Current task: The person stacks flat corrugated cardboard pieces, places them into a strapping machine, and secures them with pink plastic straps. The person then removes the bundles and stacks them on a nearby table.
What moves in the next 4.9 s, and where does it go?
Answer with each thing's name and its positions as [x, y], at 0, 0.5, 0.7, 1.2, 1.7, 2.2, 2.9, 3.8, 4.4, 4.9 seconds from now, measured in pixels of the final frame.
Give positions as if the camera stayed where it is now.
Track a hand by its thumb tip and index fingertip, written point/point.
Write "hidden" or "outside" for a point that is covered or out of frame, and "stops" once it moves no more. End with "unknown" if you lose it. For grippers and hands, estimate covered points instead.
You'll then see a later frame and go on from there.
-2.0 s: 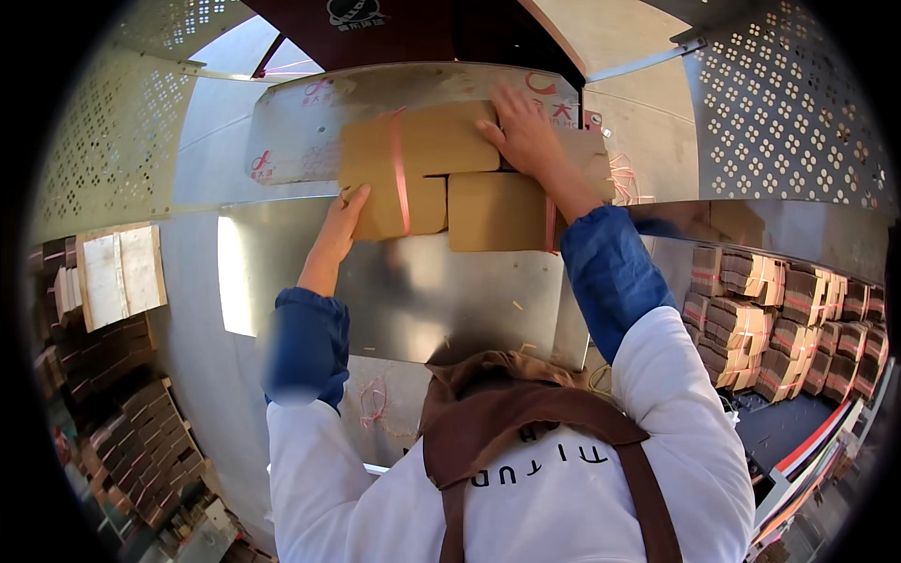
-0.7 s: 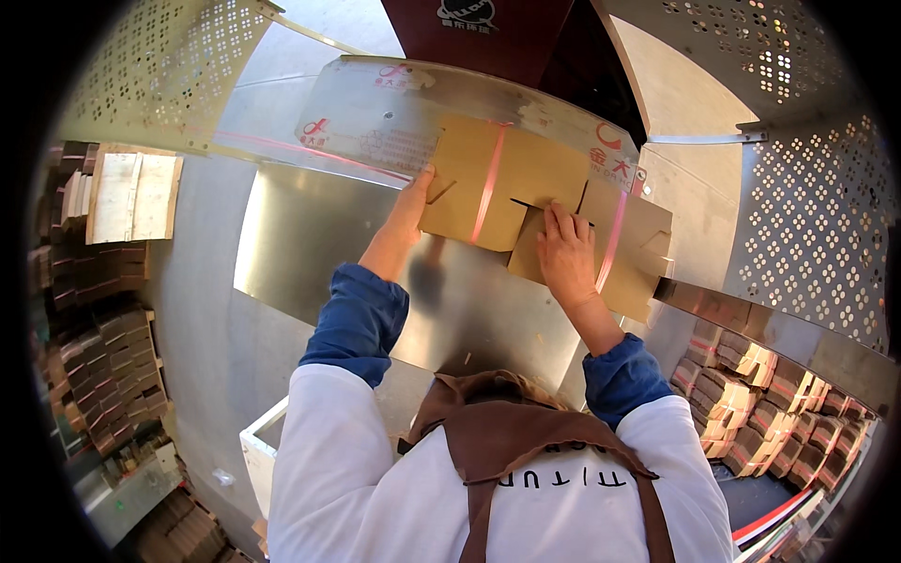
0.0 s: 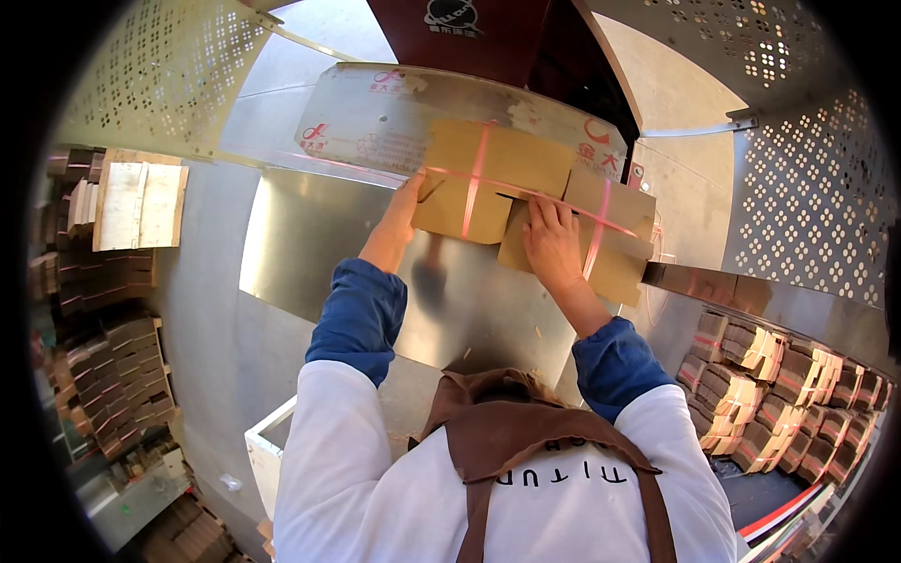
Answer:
cross-strapped double cardboard bundle: [532, 204] [550, 206] [549, 199] [540, 122] [541, 192] [516, 268] [514, 369] [496, 308] [513, 318] [489, 342]
left hand: [420, 170]/[435, 173] [413, 165]/[426, 169] [415, 165]/[428, 170] [412, 153]/[419, 173] [524, 142]/[515, 165] [460, 220]/[465, 236] [458, 269]/[467, 275] [428, 233]/[444, 250] [441, 257]/[454, 278] [442, 296]/[448, 277]
right hand: [529, 228]/[535, 200] [521, 223]/[529, 197] [526, 223]/[533, 197] [527, 237]/[537, 205] [568, 326]/[584, 324] [558, 315]/[545, 301] [602, 322]/[574, 297] [585, 319]/[564, 306] [563, 320]/[540, 298] [545, 316]/[537, 304]

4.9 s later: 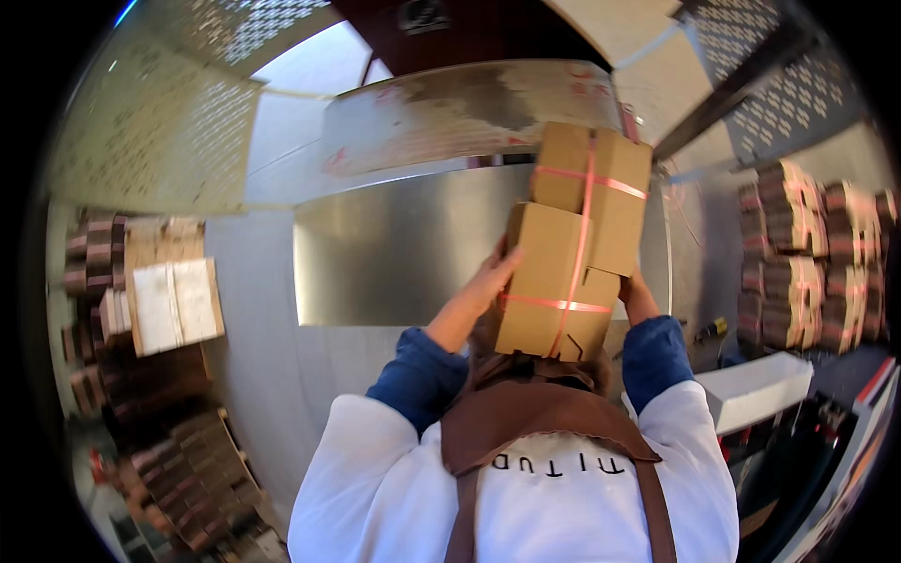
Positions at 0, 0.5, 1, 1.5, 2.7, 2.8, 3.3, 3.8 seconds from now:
cross-strapped double cardboard bundle: [574, 242] [347, 267] [285, 281] [313, 264] stops
left hand: [511, 243]/[508, 235] [341, 277]/[354, 271] [269, 298]/[283, 294] [520, 454]/[566, 438] [554, 547]/[578, 557] [550, 547]/[571, 562] [528, 554]/outside [572, 531]/[628, 527]
right hand: [607, 246]/[595, 241] [451, 235]/[441, 240] [356, 268]/[366, 274] [523, 368]/[530, 369] outside outside [469, 550]/[475, 546] [553, 549]/[557, 542]

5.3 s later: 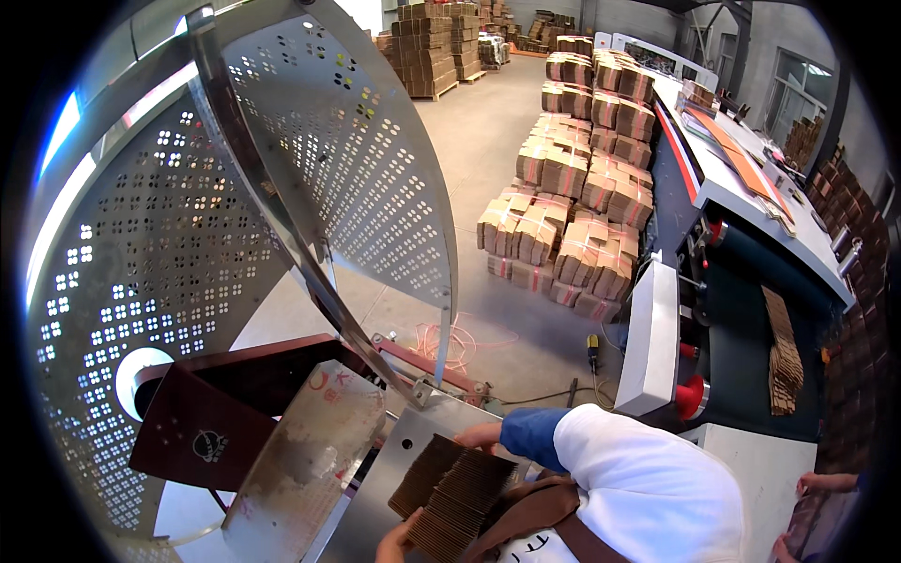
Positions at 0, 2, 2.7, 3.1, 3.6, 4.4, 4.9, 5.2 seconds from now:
stack of flat corrugated cardboard pieces: [450, 495] [399, 462] [376, 445] [368, 438] [361, 435] stops
left hand: [416, 510]/[422, 517] [439, 483]/[398, 491] [418, 476]/[380, 480] [404, 472]/[367, 471] [405, 469]/[368, 473] [401, 460]/[363, 462] stops
right hand: [458, 446]/[454, 451] [479, 451]/[472, 413] [457, 436]/[455, 416] [448, 429]/[445, 408] [448, 434]/[449, 413] [443, 429]/[441, 408] [442, 434]/[441, 413] [439, 441]/[435, 416]

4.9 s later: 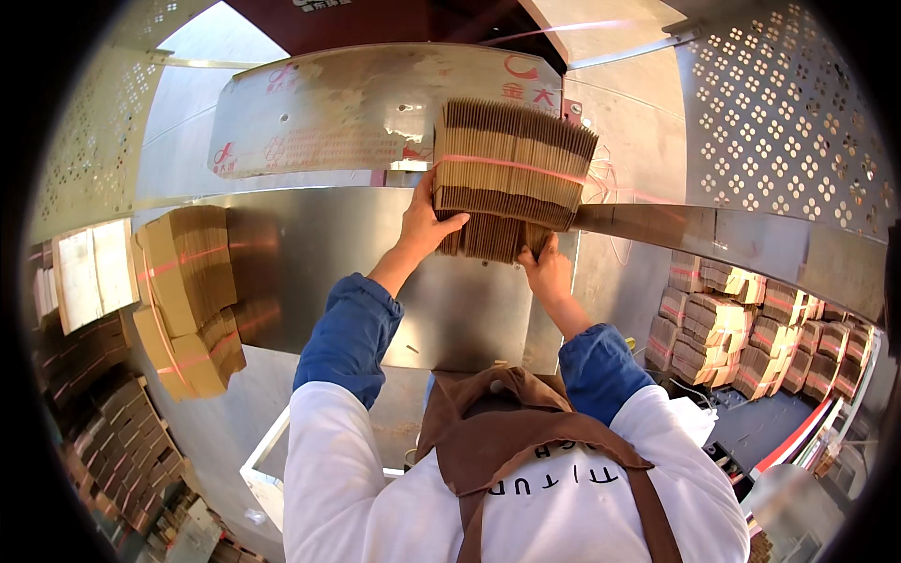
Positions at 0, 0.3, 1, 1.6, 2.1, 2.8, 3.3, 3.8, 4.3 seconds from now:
stack of flat corrugated cardboard pieces: [510, 176] [509, 174] [518, 179] [503, 184] [314, 312] [270, 333] [270, 333] hidden hidden
left hand: [464, 216]/[434, 169] [459, 214]/[442, 173] [446, 200]/[425, 162] [464, 211]/[438, 169] [337, 320]/[298, 300] [381, 361]/[395, 326] [450, 438]/[479, 435] [455, 444]/[473, 453] [452, 466]/[466, 471]
right hand: [523, 249]/[548, 237] [512, 248]/[539, 228] [507, 240]/[538, 226] [521, 238]/[548, 217] [400, 311]/[421, 274] [459, 380]/[483, 364] [427, 466]/[438, 466] [368, 452]/[366, 453] [331, 535]/[327, 528]

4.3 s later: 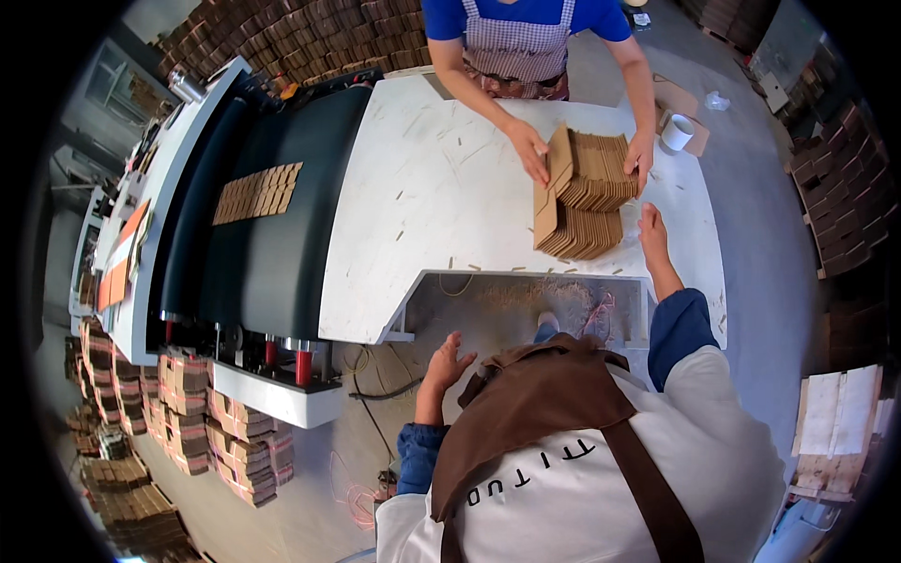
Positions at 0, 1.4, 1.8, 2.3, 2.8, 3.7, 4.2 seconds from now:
stack of flat corrugated cardboard pieces: [581, 193] [561, 192] [562, 195] stops
left hand: [475, 356]/[459, 335] [564, 169]/[533, 169] [563, 177]/[530, 174] [558, 177]/[528, 173] [552, 178]/[523, 175] stops
right hand: [645, 207]/[648, 204] [597, 167]/[590, 174] [594, 174]/[587, 175] [591, 179]/[585, 179] stops

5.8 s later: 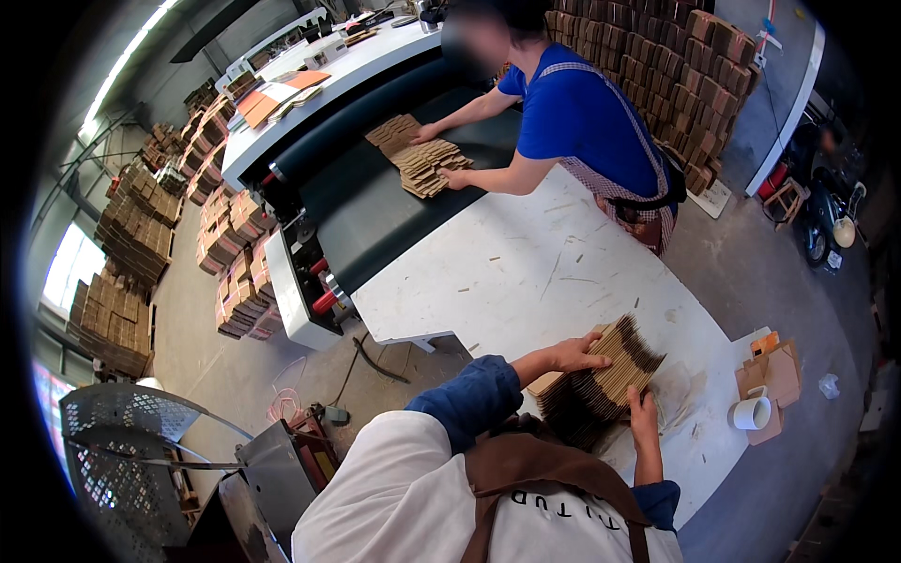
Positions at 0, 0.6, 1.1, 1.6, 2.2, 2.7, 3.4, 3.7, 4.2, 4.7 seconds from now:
stack of flat corrugated cardboard pieces: [600, 383] [599, 380] [598, 381] [598, 383] [598, 383] [598, 382] [597, 388] [582, 377] [579, 382] [523, 369]
right hand: [633, 387]/[637, 381] [634, 389]/[639, 383] [633, 389]/[637, 382] [632, 388]/[636, 382] [630, 388]/[638, 380] [631, 389]/[636, 383] [624, 393]/[633, 388] [631, 406]/[631, 403] [625, 424]/[624, 419] [595, 377]/[589, 375]

